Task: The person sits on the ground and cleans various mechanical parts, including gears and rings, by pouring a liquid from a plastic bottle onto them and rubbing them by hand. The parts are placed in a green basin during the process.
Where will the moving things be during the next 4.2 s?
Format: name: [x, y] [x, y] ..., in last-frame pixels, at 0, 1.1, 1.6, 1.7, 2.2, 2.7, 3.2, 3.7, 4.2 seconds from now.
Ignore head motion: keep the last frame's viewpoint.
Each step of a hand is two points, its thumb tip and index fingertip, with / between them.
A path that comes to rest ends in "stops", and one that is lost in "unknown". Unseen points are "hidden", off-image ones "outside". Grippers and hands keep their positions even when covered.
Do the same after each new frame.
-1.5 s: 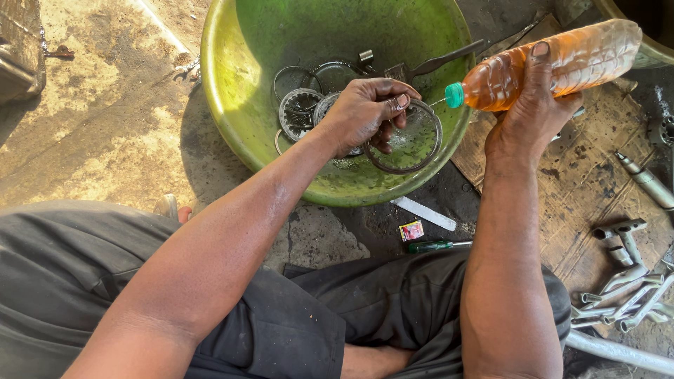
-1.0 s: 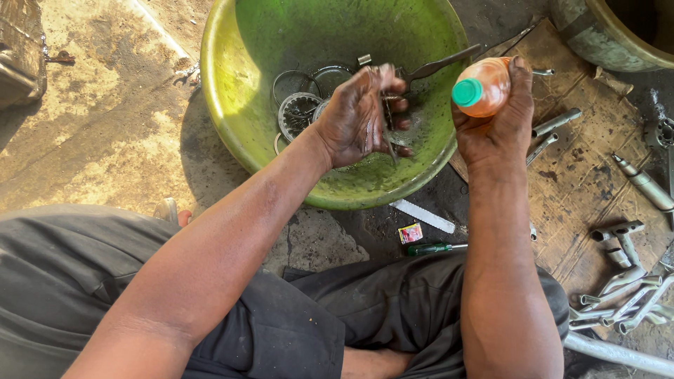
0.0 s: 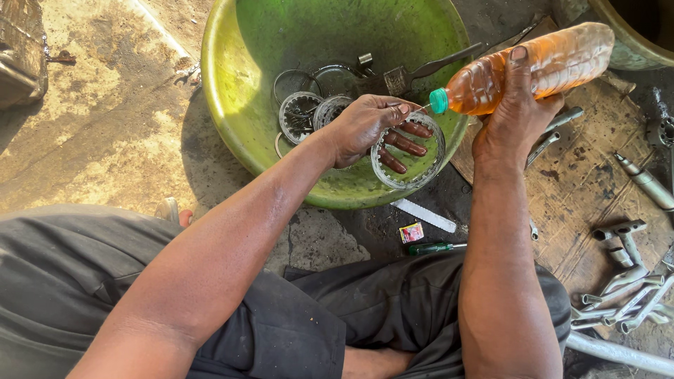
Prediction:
plastic bottle of orange liquid with green cap: [527, 69] [539, 70] [511, 73] [510, 77] [531, 83] [559, 87] [552, 92] [547, 96] [546, 95]
toothed metal clutch plate ring: [408, 151] [384, 102] [404, 94] [399, 106] [342, 96] hidden hidden hidden hidden
toothed metal clutch plate ring: [301, 117] [301, 117] [301, 117] [301, 117] [301, 117] [301, 117] [301, 117] [301, 117] [304, 100]
left hand: [409, 103]/[426, 111] [378, 50]/[399, 57] [395, 74]/[409, 44] [403, 99]/[423, 59] [336, 56]/[354, 52] outside [233, 100]/[222, 112] [288, 95]/[280, 84] [287, 66]/[280, 69]
right hand: [517, 58]/[551, 64] [522, 59]/[564, 73] [507, 63]/[528, 68] [520, 64]/[517, 68] [582, 64]/[551, 67] [608, 71]/[570, 76] [606, 79]/[565, 75] [596, 85]/[551, 79] [593, 82]/[547, 79]

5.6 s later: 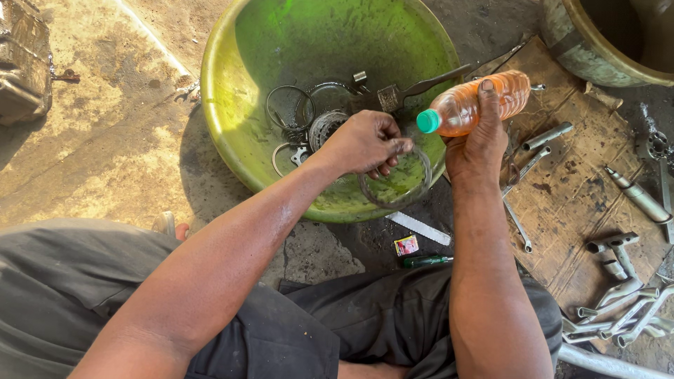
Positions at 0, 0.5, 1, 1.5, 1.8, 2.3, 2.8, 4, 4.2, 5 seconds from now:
plastic bottle of orange liquid with green cap: [477, 102] [483, 99] [486, 95] [488, 93] [490, 93] [496, 91] [489, 92] stops
toothed metal clutch plate ring: [395, 175] [397, 175] [403, 182] [400, 170] [395, 170] [384, 168] [391, 166] [408, 164] [406, 167] [395, 172]
left hand: [408, 143]/[402, 150] [402, 144]/[403, 143] [412, 148]/[414, 148] [410, 142]/[416, 133] [416, 143]/[409, 146] [411, 153]/[392, 152] [408, 154]/[411, 150] [397, 138]/[395, 135] [391, 142]/[401, 137] [401, 144]/[402, 138]
right hand: [490, 86]/[480, 89] [490, 86]/[480, 87] [490, 81]/[490, 80] [493, 80]/[491, 78] [495, 80]/[496, 79] [499, 79]/[499, 77] [493, 80]/[490, 79] stops

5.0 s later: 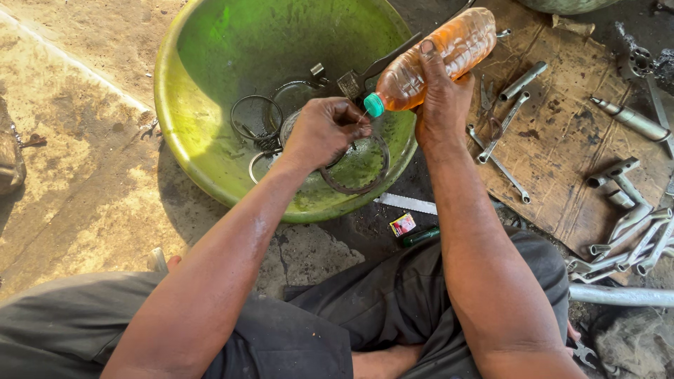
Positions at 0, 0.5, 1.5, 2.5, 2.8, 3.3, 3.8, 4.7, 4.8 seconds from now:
toothed metal clutch plate ring: [354, 161] [354, 160] [355, 158] [350, 150] [356, 145] [345, 153] [355, 152] [349, 156] [348, 151]
left hand: [367, 131]/[366, 125] [367, 126]/[360, 125] [355, 125]/[360, 124] [363, 133]/[347, 131] [362, 130]/[358, 132] [349, 125]/[347, 124] [353, 133]/[359, 126] [363, 131]/[365, 122] [364, 132]/[363, 123]
right hand: [426, 51]/[439, 49] [432, 49]/[444, 50] [424, 53]/[445, 53] [421, 53]/[439, 50] [423, 53]/[440, 53] [424, 52]/[422, 53] [421, 53]/[436, 51] [422, 55]/[444, 52] [421, 56]/[451, 57]

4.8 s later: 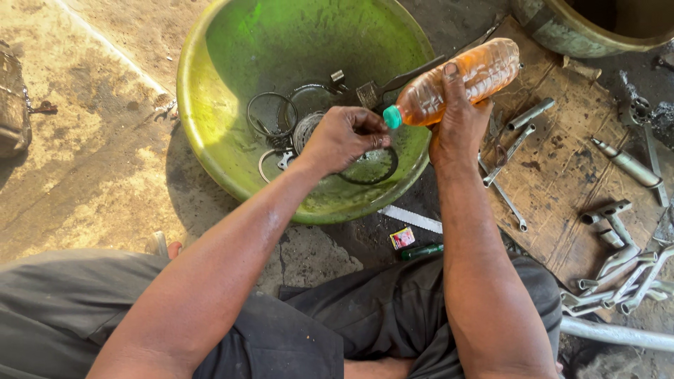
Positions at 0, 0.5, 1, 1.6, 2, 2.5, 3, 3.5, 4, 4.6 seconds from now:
left hand: [385, 142]/[384, 133] [382, 145]/[381, 141] [386, 139]/[385, 144] [383, 138]/[389, 137] [373, 135]/[381, 133] [376, 136]/[384, 133] [371, 138]/[374, 132] [389, 142]/[382, 142] [381, 143]/[385, 136] [386, 142]/[378, 139]
right hand: [449, 75]/[475, 78] [453, 72]/[473, 74] [451, 73]/[476, 75] [454, 71]/[476, 74] [454, 72]/[479, 77] [456, 73]/[469, 73] [458, 72]/[462, 74] [451, 74]/[464, 74] [448, 73]/[476, 75] [447, 74]/[476, 75]

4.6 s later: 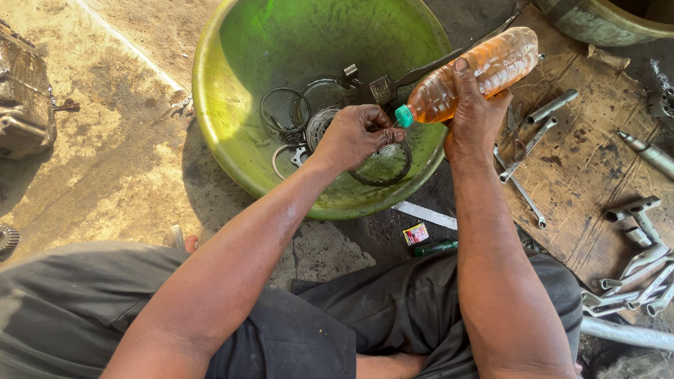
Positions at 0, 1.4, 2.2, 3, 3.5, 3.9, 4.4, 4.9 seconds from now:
plastic bottle of orange liquid with green cap: [471, 76] [478, 69] [485, 62] [486, 63] [501, 61] [491, 66] stops
toothed metal clutch plate ring: [379, 157] [398, 143] [412, 139] [390, 90] [386, 85] [373, 121] [376, 126] [385, 149]
left hand: [398, 136]/[390, 134] [390, 127]/[407, 109] [393, 137]/[410, 87] [362, 85]/[367, 40] [355, 80]/[362, 39] [361, 111]/[367, 110] [370, 111]/[377, 112] [393, 105]/[407, 114]
right hand: [461, 67]/[492, 67] [470, 60]/[496, 60] [476, 55]/[505, 55] [478, 56]/[504, 53] [490, 57]/[523, 59] [499, 52]/[490, 53] [500, 53]/[487, 52] [485, 54]/[497, 50]

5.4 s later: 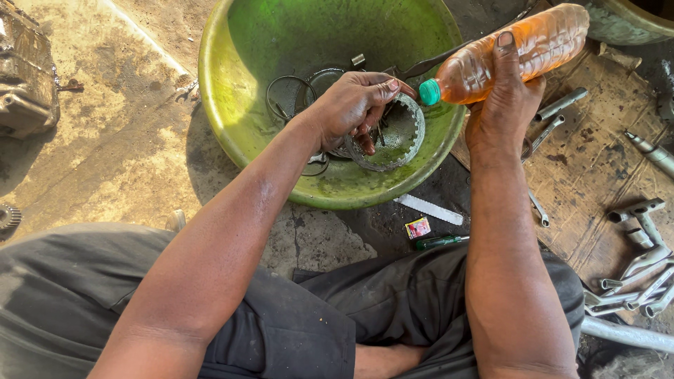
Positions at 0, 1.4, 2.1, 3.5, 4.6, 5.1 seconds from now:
plastic bottle of orange liquid with green cap: [509, 55] [510, 53] [510, 61] [521, 70] [499, 68] [486, 71]
toothed metal clutch plate ring: [385, 132] [371, 98] [388, 57] hidden hidden hidden
toothed metal clutch plate ring: [343, 128] [343, 128] [343, 128] [343, 128] [352, 135] [374, 152]
left hand: [397, 79]/[416, 93] [372, 41]/[396, 55] [342, 9]/[365, 32] unknown
right hand: [506, 47]/[525, 44] [502, 45]/[534, 48] [521, 44]/[508, 48] [551, 48]/[538, 55] [524, 43]/[507, 58] [499, 51]/[488, 58]

